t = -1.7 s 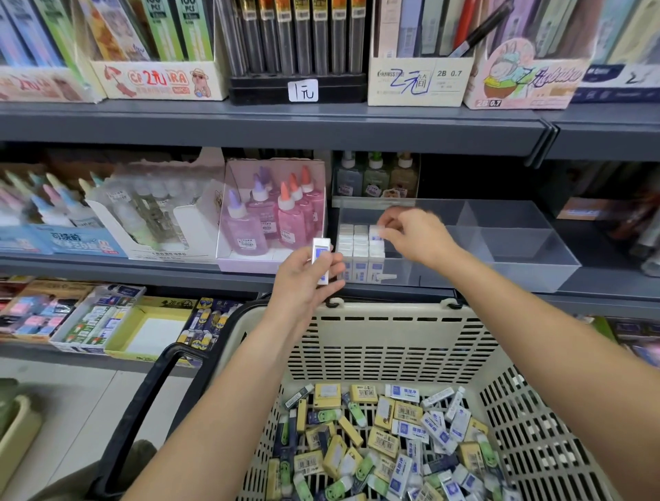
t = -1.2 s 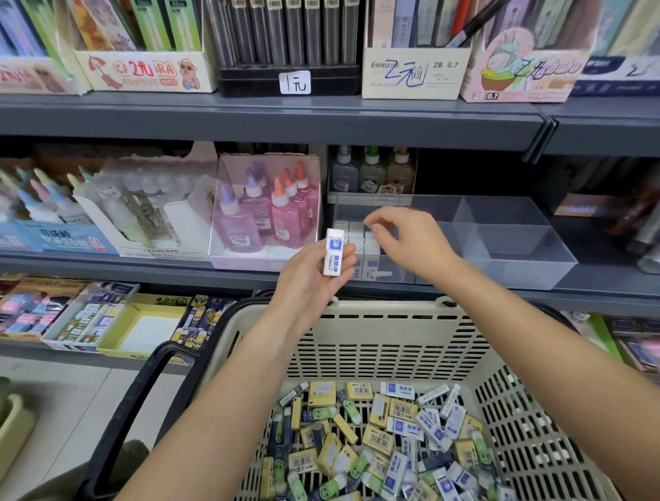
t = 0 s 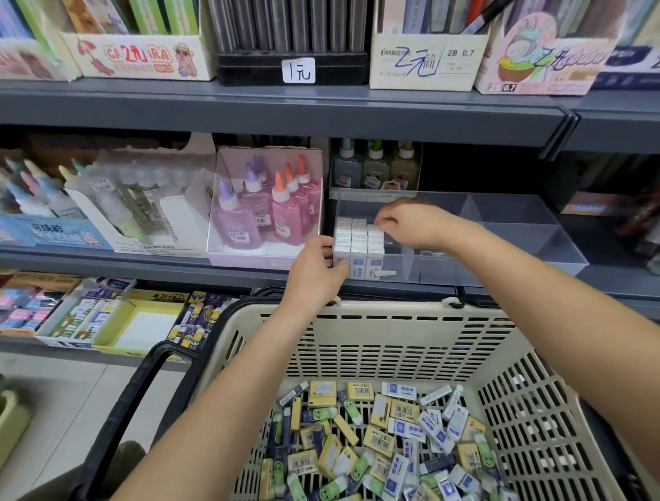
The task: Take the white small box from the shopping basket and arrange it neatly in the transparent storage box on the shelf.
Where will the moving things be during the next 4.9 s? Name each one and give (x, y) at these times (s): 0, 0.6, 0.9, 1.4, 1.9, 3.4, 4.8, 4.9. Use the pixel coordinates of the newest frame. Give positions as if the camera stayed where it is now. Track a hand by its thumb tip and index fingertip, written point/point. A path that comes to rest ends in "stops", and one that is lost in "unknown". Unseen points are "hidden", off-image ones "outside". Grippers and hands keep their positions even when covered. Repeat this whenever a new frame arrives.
white eraser with blue label: (396, 476) (396, 476) (396, 476) (396, 476) (386, 473) (371, 410) (351, 435) (350, 421)
white eraser with blue label: (410, 455) (410, 455) (410, 455) (410, 455) hidden (380, 404) (358, 435) (355, 432)
white eraser with blue label: (406, 430) (406, 430) (406, 430) (406, 430) hidden hidden (378, 417) (366, 425)
left hand: (345, 259)/(333, 239) (339, 259)/(335, 240) (335, 257)/(333, 240) (381, 378)/(383, 375) (384, 443)/(374, 443) (355, 375)/(375, 414) (375, 412)/(368, 417) (375, 411)/(356, 405)
right hand: (383, 218)/(378, 229) (367, 234)/(369, 249) (375, 218)/(384, 238) (408, 376)/(404, 383) (402, 464)/(392, 445) (365, 424)/(384, 424) (370, 434)/(384, 433) (357, 441)/(367, 438)

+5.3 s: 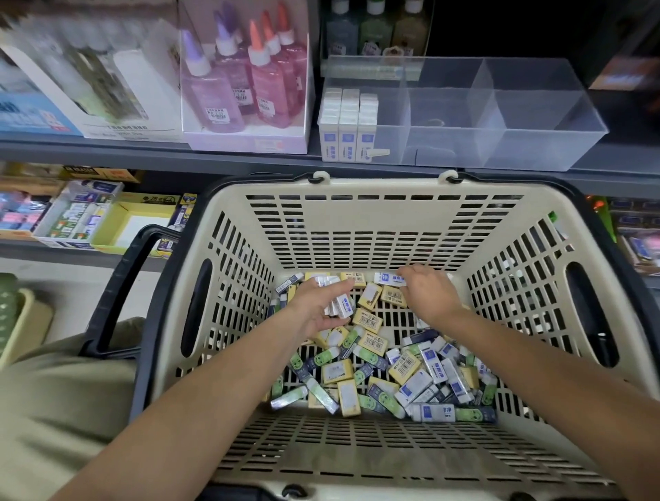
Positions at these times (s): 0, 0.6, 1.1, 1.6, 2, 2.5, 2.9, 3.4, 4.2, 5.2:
white eraser with blue label: (328, 294) (331, 299) (341, 291) (340, 292) (338, 263) (291, 107) (287, 105) (286, 109) (304, 95) (319, 113)
white eraser with blue label: (336, 302) (339, 303) (351, 294) (348, 295) (348, 267) (306, 115) (301, 111) (301, 115) (319, 104) (328, 115)
white eraser with blue label: (344, 304) (347, 306) (356, 297) (353, 297) (355, 270) (319, 129) (316, 129) (317, 130) (335, 122) (339, 124)
white eraser with blue label: (389, 279) (383, 280) (360, 295) (357, 295) (359, 267) (326, 127) (323, 129) (326, 132) (345, 123) (384, 140)
white eraser with blue label: (422, 312) (422, 312) (422, 312) (399, 298) (386, 252) (401, 77) (381, 65) (372, 81) hidden (370, 87)
left hand: (357, 283)/(339, 284) (362, 292)/(339, 289) (371, 286)/(341, 277) (368, 288)/(343, 278) (373, 260)/(364, 251) (334, 111)/(324, 105) (329, 113)/(319, 108) (330, 115)/(321, 109) (356, 100)/(354, 98) (334, 118)/(340, 110)
right hand: (408, 283)/(400, 269) (388, 286)/(385, 283) (432, 293)/(429, 295) (392, 310)/(400, 297) (397, 246)/(389, 237) (424, 67)/(421, 58) (388, 47)/(379, 40) (382, 68)/(368, 65) (354, 90)/(337, 85) (393, 108)/(388, 124)

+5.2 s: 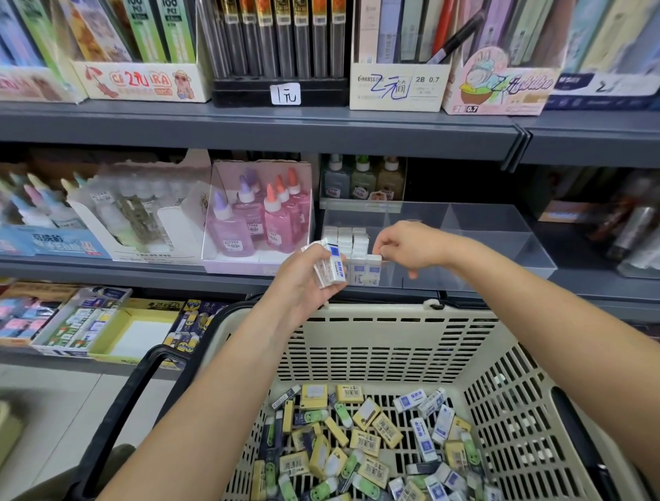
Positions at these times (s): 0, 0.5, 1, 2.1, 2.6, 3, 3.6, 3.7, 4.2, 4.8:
white eraser with blue label: (321, 264) (341, 267) (329, 264) (336, 265) (325, 258) (328, 260) (360, 254) (360, 250) (375, 243) (375, 243)
white eraser with blue label: (328, 267) (354, 265) (342, 264) (355, 263) (382, 221) (375, 248) stops
white eraser with blue label: (336, 263) (365, 264) (384, 224) hidden (375, 253) stops
left hand: (331, 257)/(336, 249) (361, 263)/(367, 254) (341, 257)/(349, 250) (354, 260)/(357, 251) (329, 253)/(340, 247) (327, 256)/(346, 251) (364, 252)/(378, 250) (363, 250)/(375, 248) (325, 252)/(324, 241) (330, 258)/(324, 244)
right hand: (380, 245)/(376, 257) (361, 249)/(359, 245) (395, 216)/(397, 216) (357, 244)/(355, 246) (386, 214)/(387, 213) (379, 239)/(375, 247) (366, 235)/(359, 234) (364, 235)/(361, 237) (384, 234)/(387, 250) (377, 242)/(380, 251)

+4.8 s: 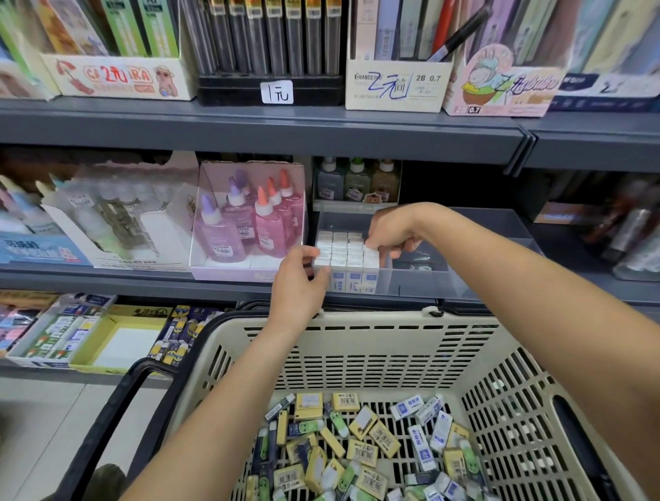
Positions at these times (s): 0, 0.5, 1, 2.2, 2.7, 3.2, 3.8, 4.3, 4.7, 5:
white eraser with blue label: (422, 447) (422, 447) (422, 447) (422, 447) (403, 439) (359, 425) (343, 412) (342, 410) (327, 404) (334, 400)
white eraser with blue label: (406, 407) (406, 407) (406, 407) (406, 407) (406, 407) (405, 410) (372, 420) (354, 413) (341, 407) (346, 400)
white eraser with blue label: (430, 409) (430, 409) (430, 409) (430, 409) hidden hidden hidden (403, 401) (388, 397) (356, 407)
left hand: (324, 264)/(319, 250) (325, 264)/(319, 251) (324, 264)/(319, 250) (384, 392)/(386, 393) (368, 418)/(367, 427) (358, 425)/(359, 422) (343, 417)/(349, 406) (355, 415)/(355, 411) (343, 416)/(343, 405) (358, 404)/(356, 395)
right hand: (374, 246)/(376, 257) (364, 234)/(367, 241) (357, 224)/(362, 236) (423, 398)/(420, 413) (404, 448)/(420, 446) (422, 414)/(414, 401) (379, 418)/(375, 416) (426, 403)/(417, 392) (394, 412)/(399, 405) (354, 429)/(360, 413)

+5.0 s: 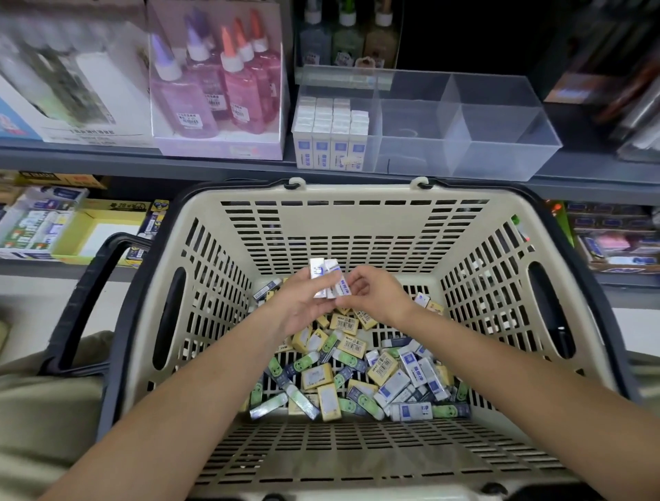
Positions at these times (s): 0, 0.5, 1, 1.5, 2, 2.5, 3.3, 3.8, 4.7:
white eraser with blue label: (318, 276) (320, 283) (312, 285) (307, 278) (313, 245) (287, 129) (290, 119) (315, 118) (290, 118)
white eraser with blue label: (330, 279) (334, 287) (325, 288) (320, 279) (329, 250) (307, 142) (311, 127) (333, 128) (310, 121)
white eraser with blue label: (338, 281) (339, 292) (331, 294) (325, 283) (333, 255) (314, 151) (317, 135) (341, 130) (359, 98)
white eraser with blue label: (416, 308) (415, 306) (409, 321) (341, 287) (355, 267) (373, 73) (359, 106) (358, 109) (358, 113)
left hand: (341, 279)/(339, 273) (345, 289)/(339, 278) (339, 293)/(331, 285) (338, 280)/(332, 275) (346, 249)/(339, 235) (325, 138)/(316, 125) (325, 123)/(316, 113) (344, 114)/(340, 111) (305, 119)/(309, 106)
right hand: (336, 300)/(342, 287) (424, 300)/(413, 290) (410, 311)/(411, 307) (338, 285)/(337, 285) (357, 251)/(350, 239) (387, 57)/(383, 53) (361, 84)/(352, 90) (340, 100)/(338, 102) (364, 88)/(361, 84)

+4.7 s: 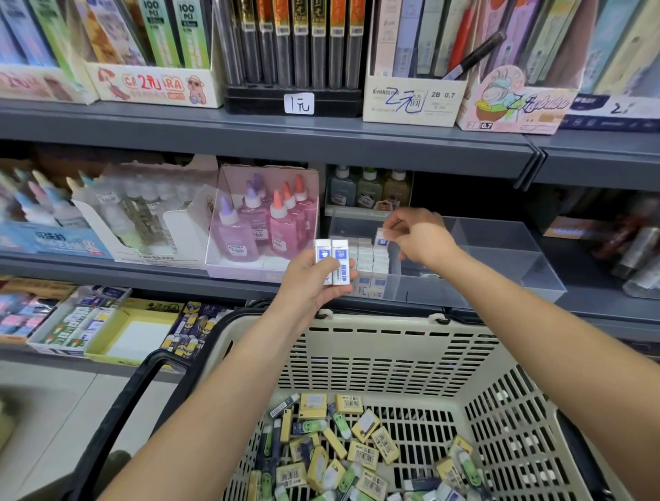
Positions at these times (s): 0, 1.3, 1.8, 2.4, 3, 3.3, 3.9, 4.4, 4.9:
white eraser with blue label: (324, 259) (346, 261) (386, 257) (396, 255) (393, 276) stops
white eraser with blue label: (340, 261) (393, 270) hidden hidden hidden hidden hidden hidden hidden
left hand: (336, 260)/(341, 250) (347, 263)/(357, 255) (378, 265)/(384, 254) (362, 271)/(352, 251) (346, 313)/(354, 300) (357, 408)/(363, 405) (391, 497)/(391, 496) (392, 481)/(385, 475) (375, 476)/(374, 472)
right hand: (386, 231)/(383, 229) (380, 269)/(396, 267) (395, 244)/(387, 238) (391, 236)/(400, 231) (407, 272)/(400, 271) (386, 451)/(386, 456) outside outside outside

